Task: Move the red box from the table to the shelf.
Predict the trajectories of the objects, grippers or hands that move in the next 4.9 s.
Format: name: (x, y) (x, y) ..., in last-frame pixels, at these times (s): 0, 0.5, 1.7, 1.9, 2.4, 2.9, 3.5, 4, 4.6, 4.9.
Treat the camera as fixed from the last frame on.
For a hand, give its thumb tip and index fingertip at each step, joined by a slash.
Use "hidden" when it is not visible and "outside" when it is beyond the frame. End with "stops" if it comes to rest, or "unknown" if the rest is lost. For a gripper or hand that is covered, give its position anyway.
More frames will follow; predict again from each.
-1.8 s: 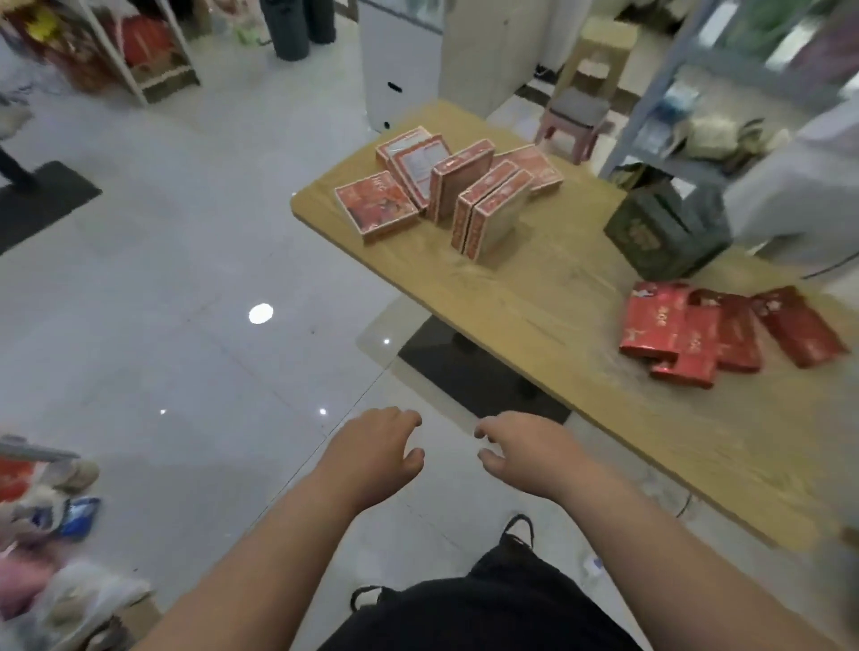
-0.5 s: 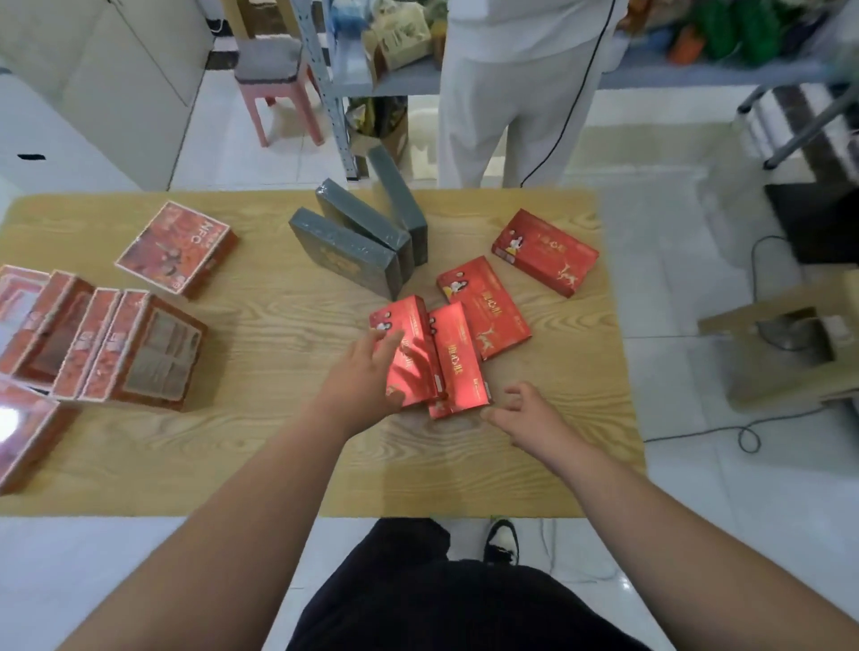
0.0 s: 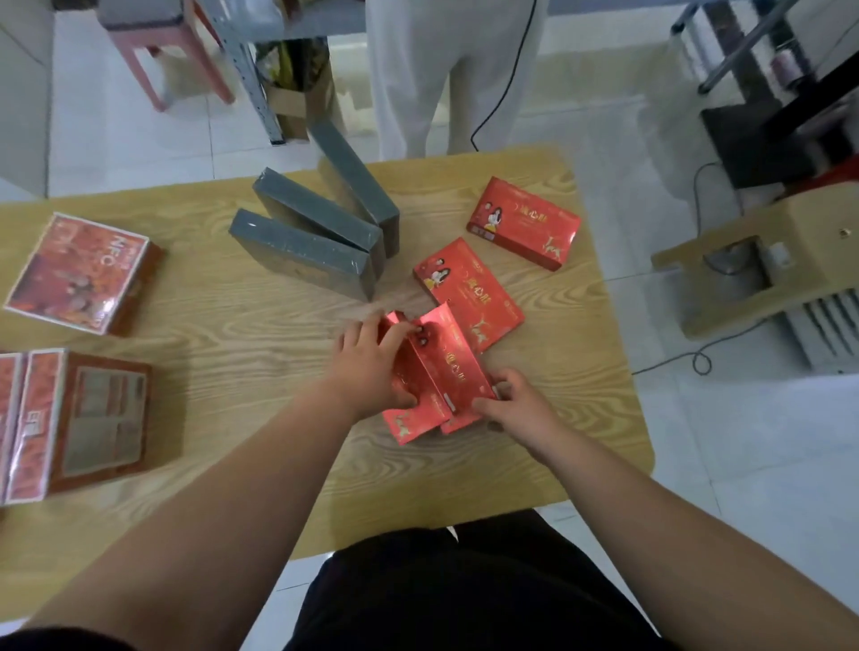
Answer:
red box with gold deer: (408, 389) (431, 475) outside outside hidden hidden hidden hidden hidden hidden
red box with gold deer: (452, 365) (475, 416) outside outside hidden hidden hidden hidden hidden hidden
left hand: (415, 404)/(407, 322) (411, 478)/(378, 437) outside outside unknown
right hand: (467, 404)/(480, 382) (509, 419)/(504, 395) outside outside unknown

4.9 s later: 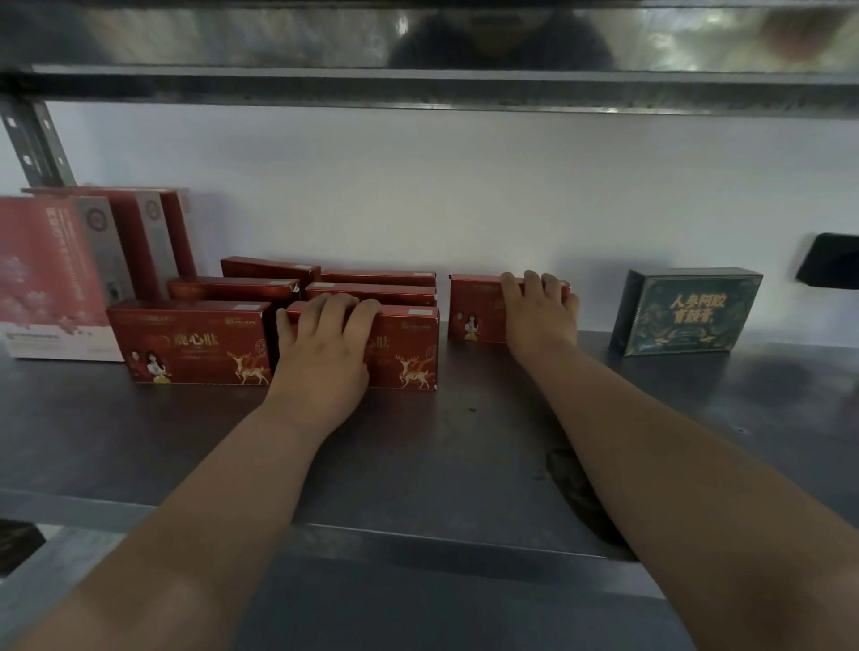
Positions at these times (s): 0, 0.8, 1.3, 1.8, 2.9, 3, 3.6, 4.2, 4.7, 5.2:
left hand: (353, 367)/(369, 306) (426, 411)/(424, 405) (512, 557)/(509, 461) outside unknown
right hand: (511, 320)/(510, 274) (504, 375)/(501, 353) (569, 566)/(574, 475) outside unknown

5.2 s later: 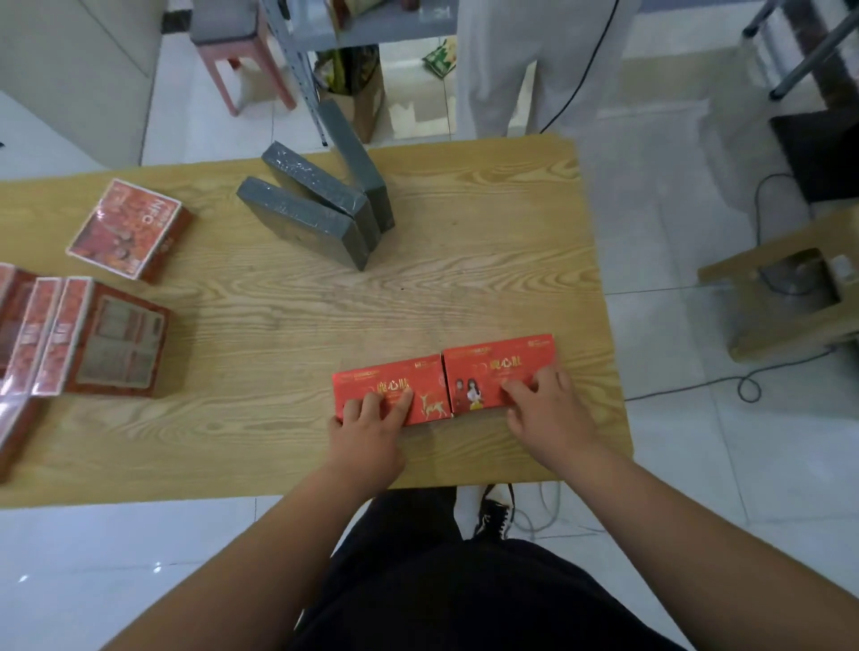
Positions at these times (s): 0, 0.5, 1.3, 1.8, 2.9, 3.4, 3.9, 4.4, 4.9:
red box with gold deer: (392, 393) (392, 408) (261, 614) outside hidden hidden hidden hidden hidden
red box with gold deer: (501, 372) (502, 388) (381, 495) outside hidden hidden hidden hidden hidden
left hand: (397, 451)/(406, 388) (371, 403)/(338, 393) (197, 641)/(193, 632) outside unknown
right hand: (512, 408)/(509, 385) (519, 374)/(546, 350) (380, 459)/(381, 440) outside unknown

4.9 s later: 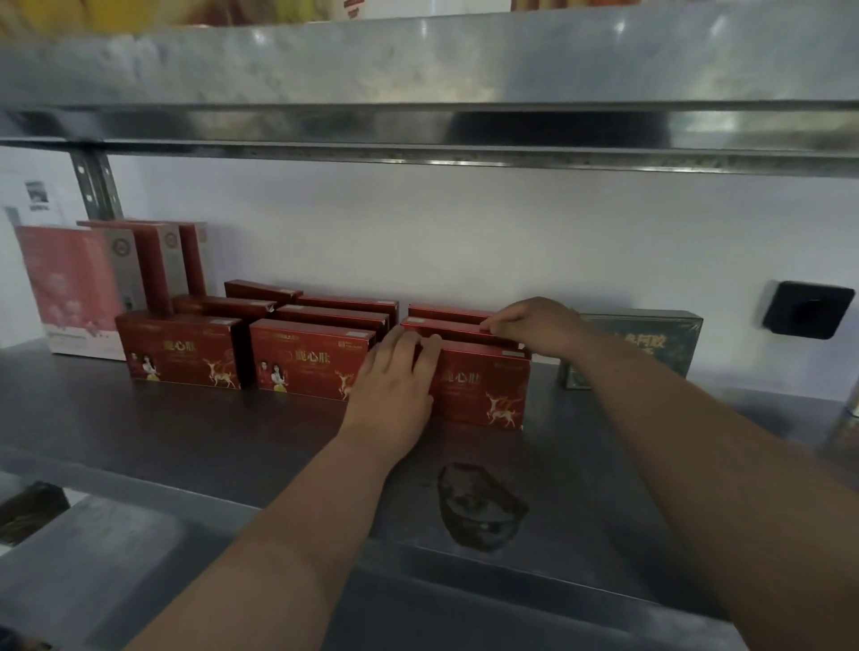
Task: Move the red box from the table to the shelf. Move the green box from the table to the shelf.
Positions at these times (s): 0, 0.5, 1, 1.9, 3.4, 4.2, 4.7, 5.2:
left hand: (424, 399)/(429, 337) (441, 394)/(439, 330) (443, 423)/(440, 403) outside unknown
right hand: (488, 319)/(481, 323) (472, 330)/(478, 346) (508, 413)/(504, 383) outside unknown

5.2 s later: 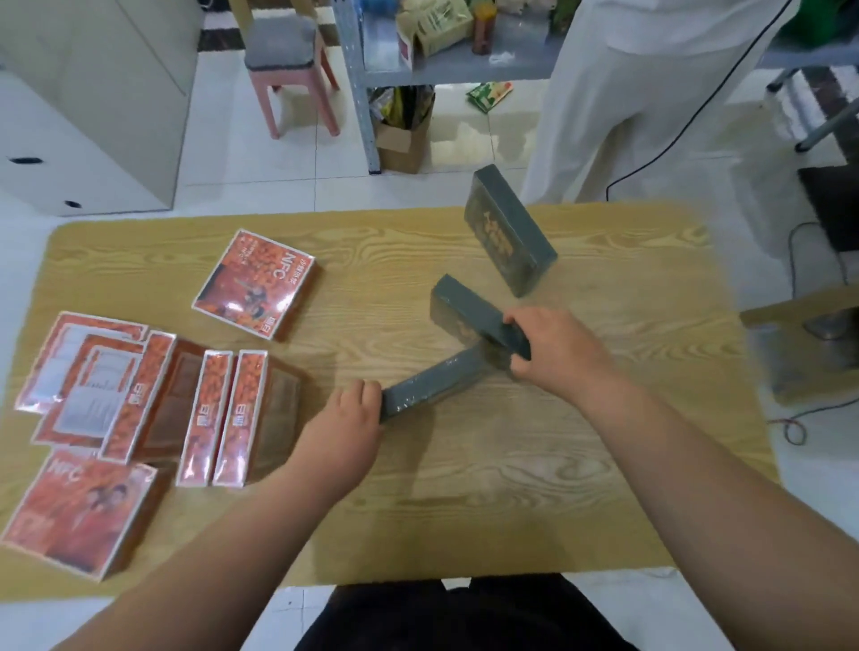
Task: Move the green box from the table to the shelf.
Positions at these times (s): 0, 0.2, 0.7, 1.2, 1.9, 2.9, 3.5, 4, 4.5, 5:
dark green box with gold lettering: (432, 384) (429, 456) (449, 580) outside outside hidden hidden hidden hidden hidden
dark green box with gold lettering: (478, 319) (499, 408) (523, 482) outside outside hidden hidden hidden hidden hidden
left hand: (376, 432)/(369, 406) (386, 519)/(381, 480) (430, 632)/(399, 620) outside unknown
right hand: (512, 357)/(507, 322) (534, 453)/(527, 413) (557, 498)/(559, 461) outside unknown

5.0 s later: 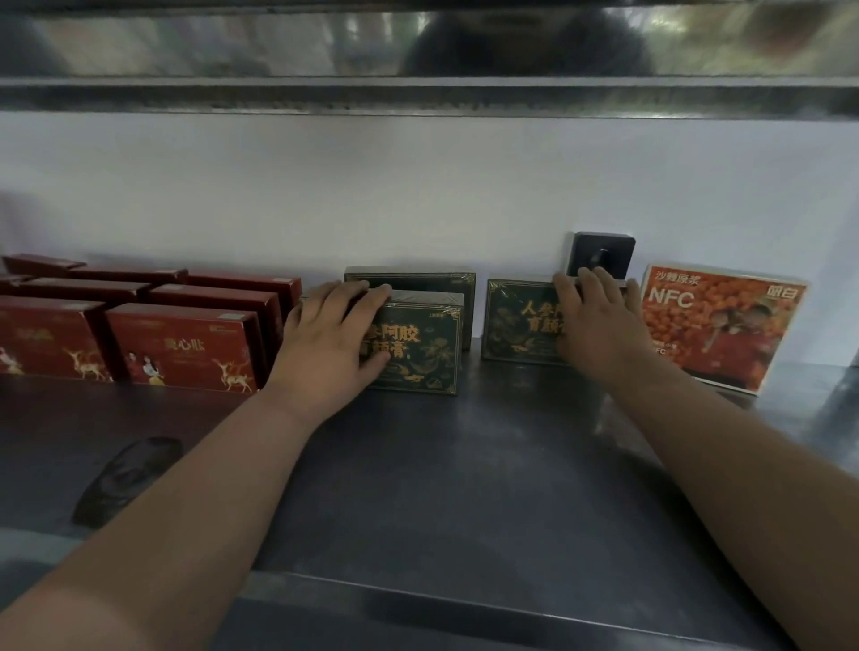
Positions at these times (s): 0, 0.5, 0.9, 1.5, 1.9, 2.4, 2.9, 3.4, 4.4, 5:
left hand: (384, 357)/(378, 289) (387, 357)/(384, 288) (396, 380)/(394, 340) outside outside unknown
right hand: (563, 334)/(563, 270) (558, 340)/(562, 270) (535, 403)/(540, 357) outside unknown

